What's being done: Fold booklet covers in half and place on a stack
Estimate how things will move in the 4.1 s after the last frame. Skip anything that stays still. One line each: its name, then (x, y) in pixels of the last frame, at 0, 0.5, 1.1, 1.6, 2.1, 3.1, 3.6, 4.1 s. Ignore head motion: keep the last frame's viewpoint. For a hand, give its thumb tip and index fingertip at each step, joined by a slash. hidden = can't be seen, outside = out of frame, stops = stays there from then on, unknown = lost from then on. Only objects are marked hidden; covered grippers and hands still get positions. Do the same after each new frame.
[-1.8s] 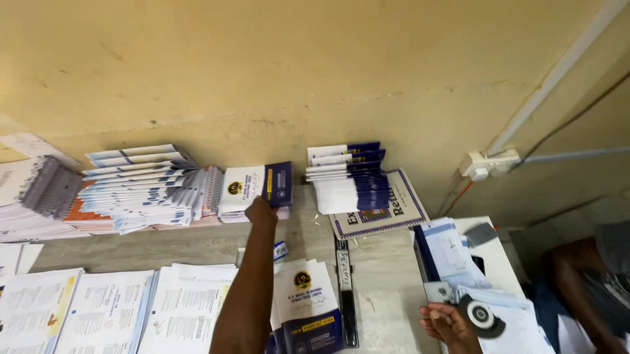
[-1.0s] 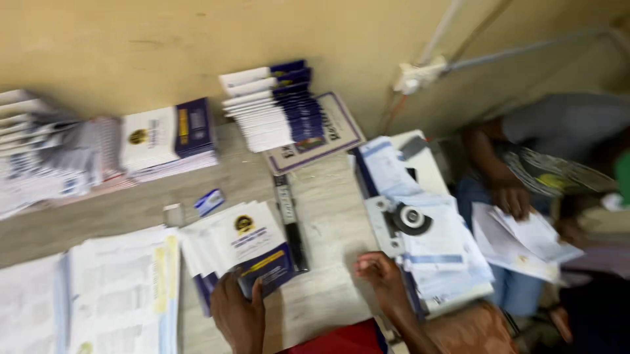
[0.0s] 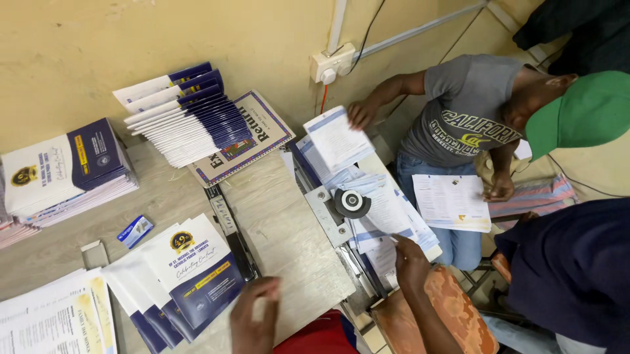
navy and white booklet cover: (195, 269) (195, 269) (194, 278) (189, 292) (191, 321) (209, 349) outside outside
folded white and blue inner pages: (382, 216) (342, 283) (291, 259) (268, 262) (266, 258) hidden hidden hidden
left hand: (276, 292)/(279, 283) (318, 294)/(326, 283) (215, 321)/(200, 302) (188, 348)/outside outside outside outside outside
right hand: (397, 245)/(395, 236) (353, 309)/(366, 283) (314, 263)/(312, 251) (295, 261)/(292, 248) (284, 262)/(288, 255) (219, 339)/(211, 327) outside (227, 350)/(223, 352)

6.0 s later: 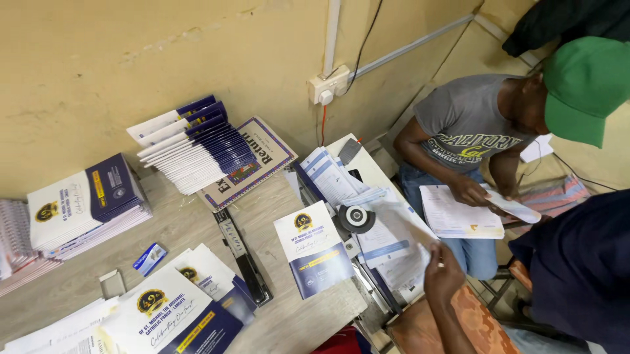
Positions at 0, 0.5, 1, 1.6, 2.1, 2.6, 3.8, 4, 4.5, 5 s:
navy and white booklet cover: hidden (151, 337) outside outside outside outside outside outside (303, 260) (304, 255)
navy and white booklet cover: hidden hidden outside outside outside outside outside outside outside (196, 307)
folded white and blue inner pages: (411, 234) (195, 339) outside (258, 281) (279, 284) (270, 307) hidden hidden hidden hidden
right hand: (435, 248)/(437, 243) outside (241, 337)/(238, 321) (277, 291)/(281, 264) (296, 292)/(299, 270) (286, 314)/(290, 296) outside outside (308, 289)/(310, 265) (359, 249)/(362, 246)

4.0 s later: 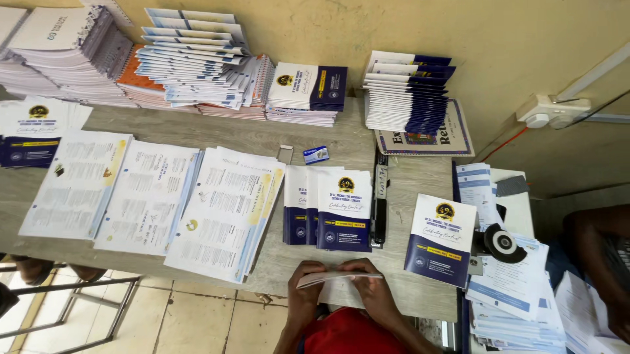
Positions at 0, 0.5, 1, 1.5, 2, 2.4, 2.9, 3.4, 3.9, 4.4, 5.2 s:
navy and white booklet cover: (339, 280) (444, 239) (433, 238) (433, 238) (433, 238) (433, 238) (433, 238) (433, 238) (433, 238) (433, 238) hidden
navy and white booklet cover: (345, 210) (345, 210) (346, 208) (332, 214) (344, 212) (330, 233) (321, 245) (335, 272) (347, 269) (350, 268) (430, 240)
folded white and blue inner pages: hidden (518, 278) (518, 278) (518, 278) (508, 280) (537, 237) (350, 237) (356, 222) hidden hidden hidden
left hand: (324, 276)/(326, 273) (334, 255)/(332, 246) (339, 256)/(339, 234) (319, 253)/(319, 240) (316, 242)/(315, 234) (294, 256)/(291, 246) (291, 276)/(311, 262) (316, 266)/(319, 263) (327, 271)/(330, 263) (315, 261)/(331, 252) (329, 253)/(325, 234)
right hand: (351, 274)/(344, 271) (449, 261)/(455, 246) (508, 269)/(512, 269) (479, 297)/(496, 278) (550, 308)/(545, 305) (585, 276)/(578, 272) (345, 282)/(336, 277) (361, 284)/(369, 262) (352, 267)/(348, 263) (361, 270)/(362, 267) (508, 297)/(530, 281)

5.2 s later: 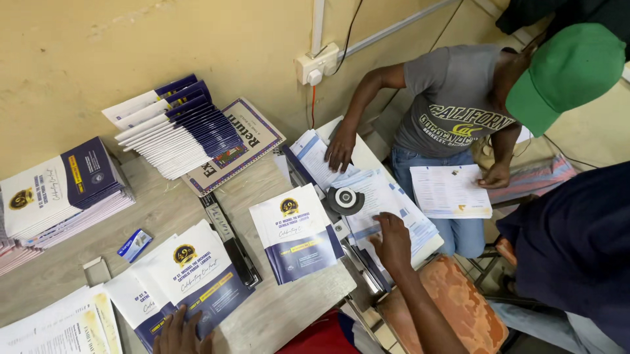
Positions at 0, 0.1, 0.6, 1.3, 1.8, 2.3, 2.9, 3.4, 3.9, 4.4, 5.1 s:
navy and white booklet cover: (200, 275) (200, 275) (200, 275) (197, 280) (170, 305) (184, 303) (177, 309) outside outside outside outside
folded white and blue inner pages: (376, 205) (376, 205) (376, 205) (376, 206) (410, 189) (331, 186) (292, 221) (219, 284) (227, 282) hidden hidden
left hand: (212, 331)/(197, 315) (213, 330)/(198, 314) (210, 335)/(197, 317) (211, 338)/(194, 320) outside (221, 339)/(211, 327) (209, 340)/(205, 352) outside outside outside outside
right hand: (369, 239)/(372, 217) (368, 251)/(366, 222) (375, 240)/(369, 233) (368, 236)/(366, 232) (430, 207)/(433, 204) (356, 220)/(360, 215) (298, 249)/(302, 236) outside outside/(223, 346) (217, 353)/(214, 349) (214, 347)/(212, 348)

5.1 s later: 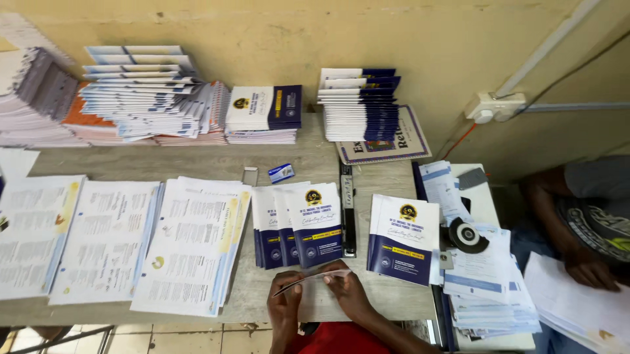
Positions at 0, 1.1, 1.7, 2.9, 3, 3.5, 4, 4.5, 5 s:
navy and white booklet cover: (313, 281) (427, 236) (410, 245) stops
navy and white booklet cover: (317, 224) (317, 224) (317, 224) (317, 224) (317, 224) (291, 229) (284, 244) (297, 276) (300, 286)
folded white and blue inner pages: (479, 267) (479, 267) (479, 267) (398, 254) (415, 246) (403, 253) (342, 260) (327, 277) (312, 236)
left hand: (298, 287)/(298, 278) (412, 272)/(416, 264) (393, 275)/(399, 275) (334, 264)/(330, 241) (335, 267)/(324, 239) (290, 269)/(290, 267) (286, 290)/(276, 298) (280, 295)/(259, 287) (286, 293)/(286, 282)
right hand: (324, 276)/(319, 276) (473, 300)/(483, 274) (486, 291)/(478, 273) (409, 265)/(412, 267) (423, 258)/(423, 252) (420, 260)/(418, 257) (355, 260)/(355, 249) (313, 278)/(309, 260) (330, 272)/(317, 256)

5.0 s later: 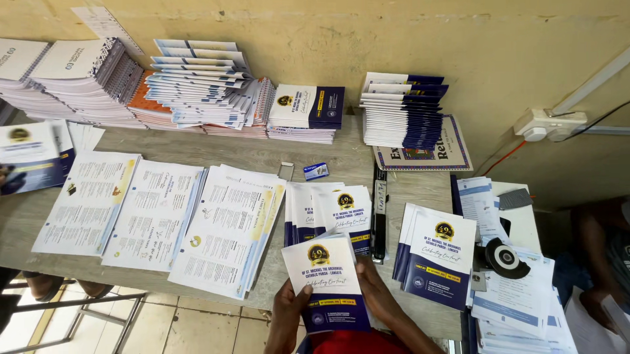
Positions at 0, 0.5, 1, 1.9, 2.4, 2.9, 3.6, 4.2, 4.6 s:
navy and white booklet cover: (325, 283) (342, 286) (444, 253) (451, 248) stops
navy and white booklet cover: (348, 216) (348, 216) (348, 216) (348, 216) (348, 216) (348, 216) (344, 223) (323, 229) (331, 249)
folded white and blue inner pages: (515, 295) (515, 295) (515, 295) (515, 295) (560, 324) (431, 300) (464, 280) (400, 254) (372, 266)
left hand: (312, 287)/(312, 277) (330, 286)/(332, 282) (427, 286)/(431, 269) (441, 284)/(448, 284) (516, 312)/(515, 314) (419, 284)/(423, 278) (333, 267)/(343, 251) (316, 277)/(308, 276) (326, 298)/(314, 300)
right hand: (357, 273)/(345, 256) (355, 283)/(349, 281) (451, 265)/(454, 252) (496, 313)/(505, 303) outside (465, 315)/(491, 286) (487, 285)/(488, 274) (428, 255)/(425, 239) (383, 254)/(384, 244)

